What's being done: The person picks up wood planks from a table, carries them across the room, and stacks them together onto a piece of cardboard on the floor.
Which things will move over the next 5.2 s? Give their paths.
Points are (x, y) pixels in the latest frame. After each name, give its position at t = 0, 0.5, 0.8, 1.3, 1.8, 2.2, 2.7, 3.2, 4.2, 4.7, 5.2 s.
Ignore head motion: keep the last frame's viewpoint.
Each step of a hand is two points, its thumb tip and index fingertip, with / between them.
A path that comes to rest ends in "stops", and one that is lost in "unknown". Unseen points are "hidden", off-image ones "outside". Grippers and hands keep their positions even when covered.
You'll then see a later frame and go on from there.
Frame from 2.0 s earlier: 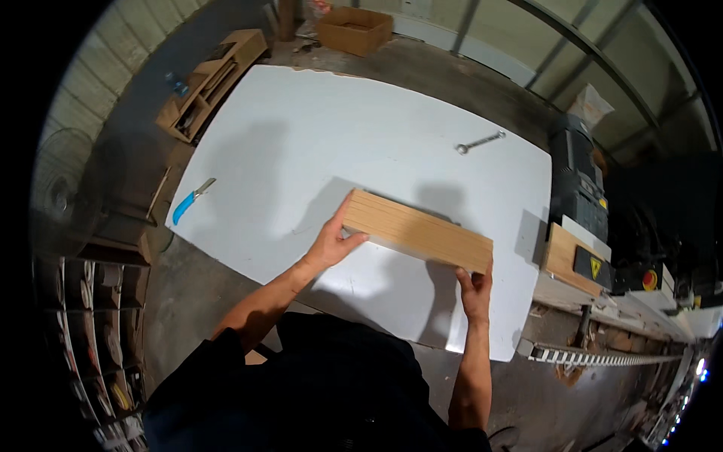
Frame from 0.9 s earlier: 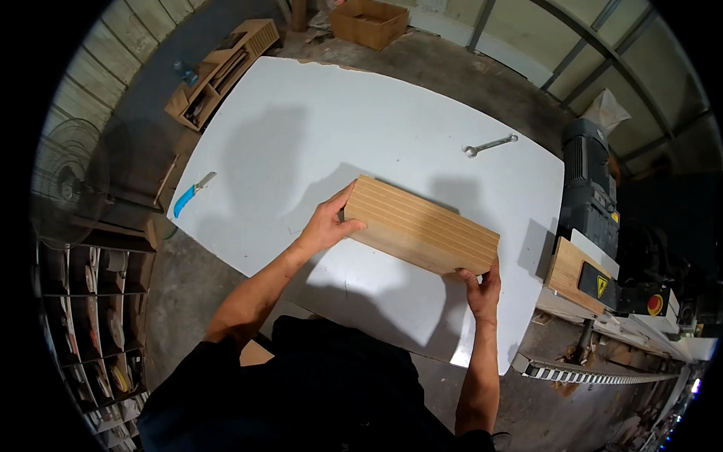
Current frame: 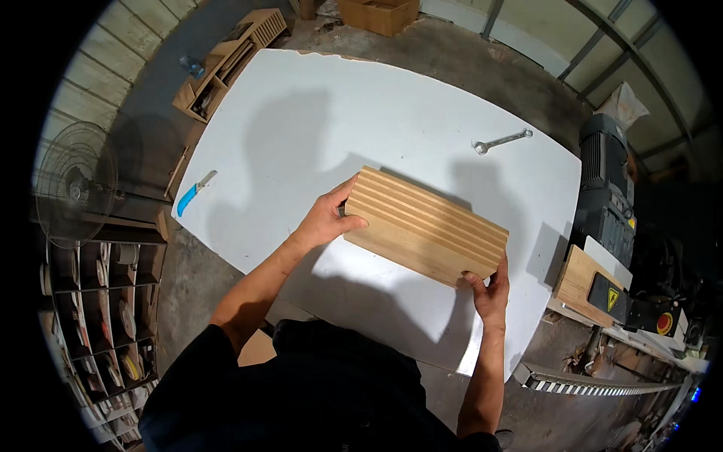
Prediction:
stack of wood planks: (426, 227) (425, 228) (422, 234) (407, 269) (406, 271) (404, 272) (408, 270) (412, 249) (416, 290) (304, 404) (240, 390)
left hand: (364, 224)/(362, 174) (364, 223)/(363, 173) (359, 233)/(356, 183) (345, 267)/(340, 215) (348, 273)/(340, 221) (347, 277)/(340, 226) (350, 270)/(342, 216) (353, 249)/(344, 198) (354, 258)/(372, 220) (310, 399)/(338, 410) (253, 412)/(263, 414)
right hand: (464, 274)/(495, 243) (464, 273)/(495, 241) (460, 283)/(495, 251) (457, 307)/(490, 278) (455, 312)/(490, 280) (455, 319)/(491, 284) (456, 312)/(492, 281) (455, 295)/(488, 272) (432, 347)/(470, 340) (279, 414)/(293, 424) (217, 380)/(221, 378)

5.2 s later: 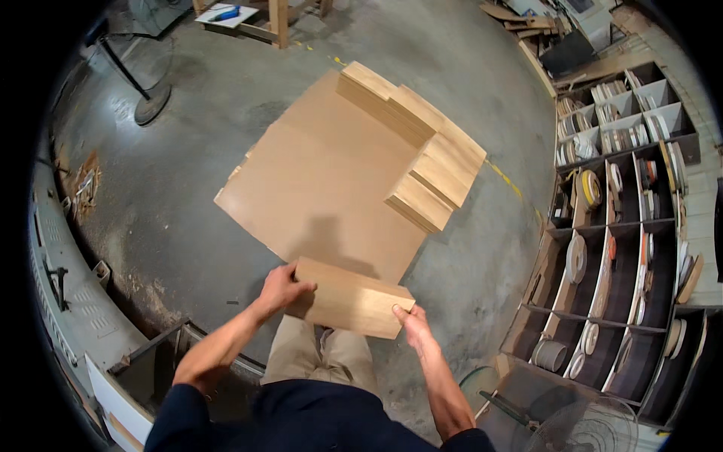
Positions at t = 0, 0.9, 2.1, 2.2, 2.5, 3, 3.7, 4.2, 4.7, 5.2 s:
stack of wood planks: (350, 298) (418, 210) (422, 205) (422, 205) (424, 203) stops
light wood plank: hidden hidden hidden hidden (423, 204) (390, 242) (395, 230) stops
left hand: (312, 287)/(306, 269) (403, 190)/(395, 190) (402, 185)/(393, 182) (399, 186)/(390, 181) (403, 190)/(394, 182) (366, 229)/(361, 217) (376, 211)/(375, 199) (381, 199)/(380, 195) (402, 164)/(405, 162) (407, 164)/(413, 163)
right hand: (393, 307)/(393, 300) (442, 222)/(440, 226) (447, 221)/(447, 222) (448, 222)/(449, 223) (450, 224)/(453, 226) (417, 258)/(419, 258) (425, 236)/(430, 237) (428, 233)/(430, 236) (473, 223)/(463, 209) (474, 223)/(462, 210)

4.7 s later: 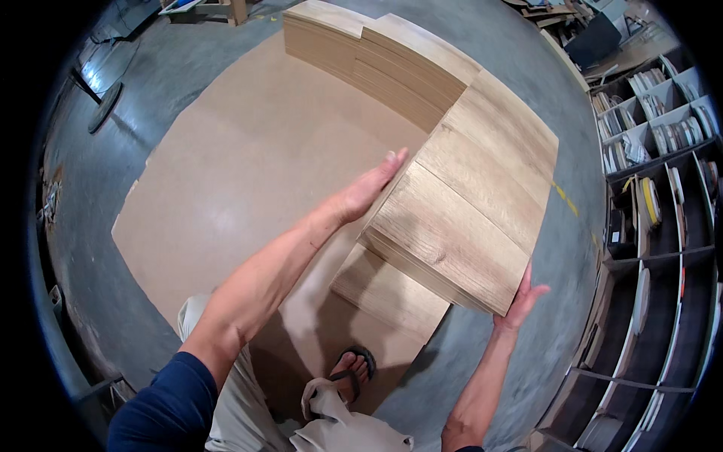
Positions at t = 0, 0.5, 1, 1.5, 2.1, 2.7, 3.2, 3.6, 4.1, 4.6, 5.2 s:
stack of wood planks: (445, 240) (455, 241) (449, 239) (453, 235) (453, 240) (460, 239) (457, 252) stops
left hand: (396, 154)/(408, 156) (409, 154)/(426, 158) (400, 138)/(417, 148) (412, 133)/(430, 149) (411, 137)/(424, 161) (360, 192)/(377, 182) (376, 185)/(392, 182) (354, 238)/(362, 244) (412, 304)/(417, 301) (365, 246)/(357, 231) (366, 241)/(359, 234)
right hand: (549, 290)/(525, 257) (551, 289)/(522, 258) (548, 276)/(518, 249) (541, 266)/(509, 246) (540, 265)/(506, 243) (533, 321)/(519, 281) (532, 321)/(518, 282) (527, 331)/(516, 291) (491, 332)/(480, 315) (455, 303)/(459, 302) (451, 301)/(454, 302)

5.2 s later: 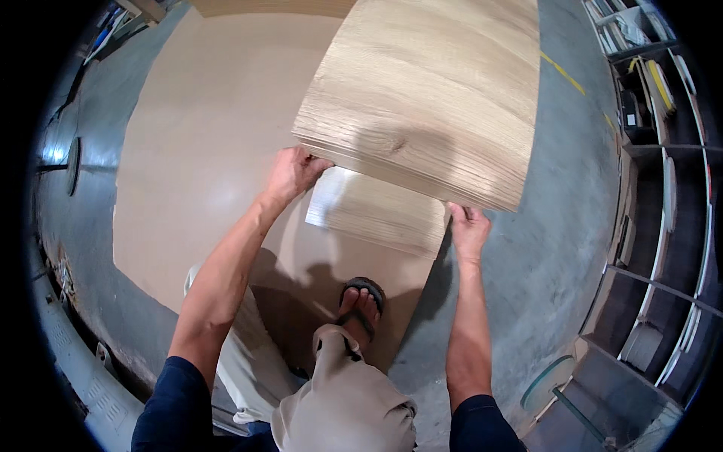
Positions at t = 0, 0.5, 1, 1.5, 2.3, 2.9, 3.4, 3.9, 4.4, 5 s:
light wood plank: (377, 212) (377, 207) (373, 204) (379, 208) (374, 206) (380, 188) hidden hidden hidden hidden
left hand: (331, 161)/(323, 156) (318, 175)/(314, 155) (324, 176)/(321, 161) (323, 174)/(321, 162) (354, 243)/(355, 242) (191, 370)/(193, 358) outside unknown
right hand: (452, 202)/(458, 202) (448, 209)/(450, 205) (448, 208)/(452, 206) (448, 207)/(451, 204) (403, 251)/(413, 234) (351, 244)/(360, 243) (153, 319)/(170, 321) unknown

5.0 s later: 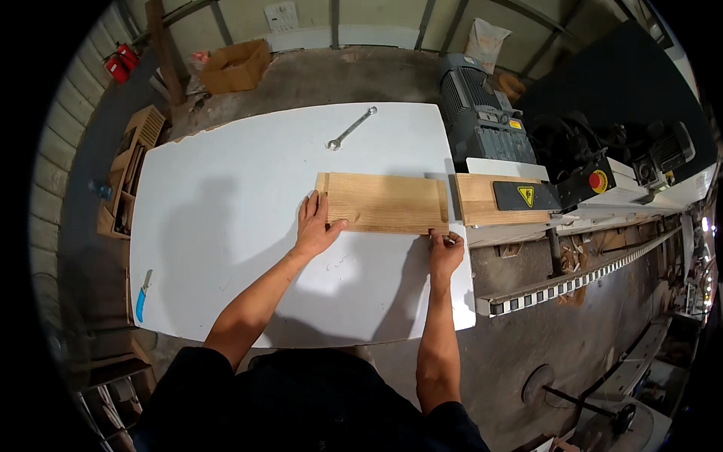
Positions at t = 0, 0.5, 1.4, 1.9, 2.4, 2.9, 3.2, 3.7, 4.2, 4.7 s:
light wood plank: (384, 203) (352, 196) (352, 196) (352, 196) (352, 196) (352, 196) (352, 196) (352, 196) (352, 196) hidden
light wood plank: (488, 200) (498, 202) (380, 232) (336, 241) (269, 232) (230, 231) (214, 243) (222, 249) (328, 216) (366, 204)
left hand: (344, 224)/(322, 196) (366, 229)/(357, 204) (271, 230)/(277, 215) (237, 264)/(213, 222) (208, 282)/(180, 257) (183, 288)/(147, 251) (174, 276)/(142, 227) (185, 289)/(150, 238) (276, 222)/(267, 201) (324, 206)/(319, 199)
right hand: (435, 229)/(444, 234) (479, 219)/(468, 220) (472, 245)/(484, 224) (457, 227)/(480, 204) (422, 212)/(449, 178) (405, 187)/(418, 165) (392, 204)/(401, 190) (384, 211)/(391, 206) (393, 232)/(393, 238) (433, 227)/(444, 222)

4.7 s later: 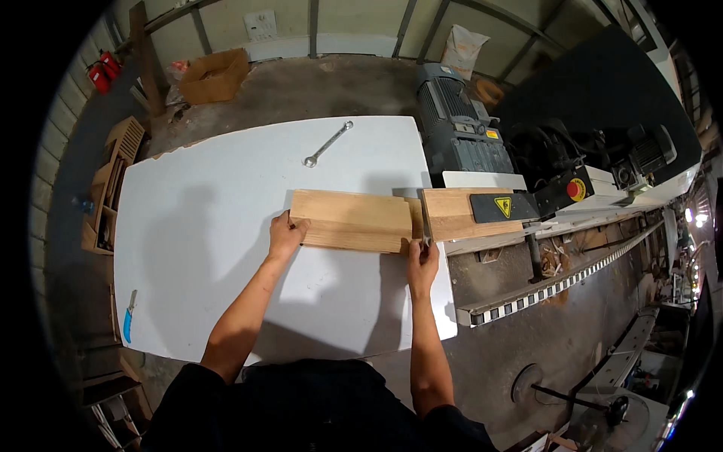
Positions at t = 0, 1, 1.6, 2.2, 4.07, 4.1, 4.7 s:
light wood plank: (350, 221) (325, 262) stops
light wood plank: (463, 214) (410, 234) (291, 223) (261, 224) (298, 278) (297, 281) (337, 269)
left hand: (308, 222)/(304, 215) (354, 257)/(357, 245) (219, 247)/(228, 221) (193, 264)/(196, 235) (218, 298)/(214, 257) (215, 298)/(211, 257) (265, 268)/(259, 242)
right hand: (417, 242)/(428, 236) (388, 264)/(382, 262) (433, 227)/(424, 230) (392, 230)/(392, 218) (419, 259)/(441, 230) (418, 262)/(440, 232) (399, 284)/(407, 275)

